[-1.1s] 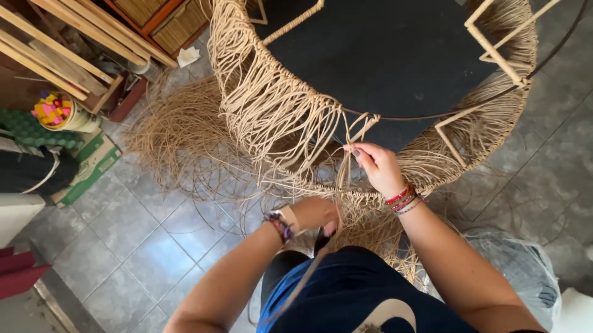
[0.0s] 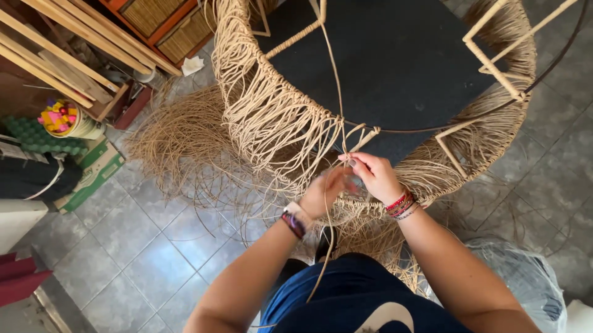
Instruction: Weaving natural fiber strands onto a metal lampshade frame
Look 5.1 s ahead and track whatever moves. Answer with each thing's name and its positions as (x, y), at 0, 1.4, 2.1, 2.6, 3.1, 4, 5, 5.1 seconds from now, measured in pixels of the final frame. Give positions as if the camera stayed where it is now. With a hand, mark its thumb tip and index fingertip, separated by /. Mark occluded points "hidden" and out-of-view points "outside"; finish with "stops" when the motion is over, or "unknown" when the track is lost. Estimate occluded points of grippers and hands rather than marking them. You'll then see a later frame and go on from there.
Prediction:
tan fiber strand: (345, 157) (355, 138) (355, 132) (353, 148) (345, 159) (324, 156) hidden hidden
left hand: (348, 184)/(359, 175) (355, 118)/(349, 120) (351, 74)/(343, 81) (320, 123)/(327, 126) (339, 160)/(345, 168) (243, 213)/(249, 203) outside outside
right hand: (351, 162)/(345, 157) (359, 159)/(352, 154) (359, 168)/(347, 171) (351, 184)/(340, 185) (372, 139)/(369, 135) (346, 215)/(346, 195) outside outside

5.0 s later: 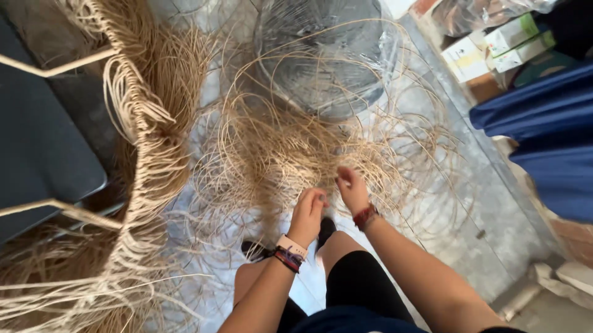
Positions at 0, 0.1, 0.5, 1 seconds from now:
tan fiber strand: hidden hidden (320, 136) (421, 234)
left hand: (319, 199)/(324, 197) (323, 198)/(326, 191) (324, 202)/(327, 203) (396, 183)/(408, 180)
right hand: (338, 178)/(338, 167) (332, 161)/(334, 148) (323, 140)/(320, 144) (445, 258)/(440, 269)

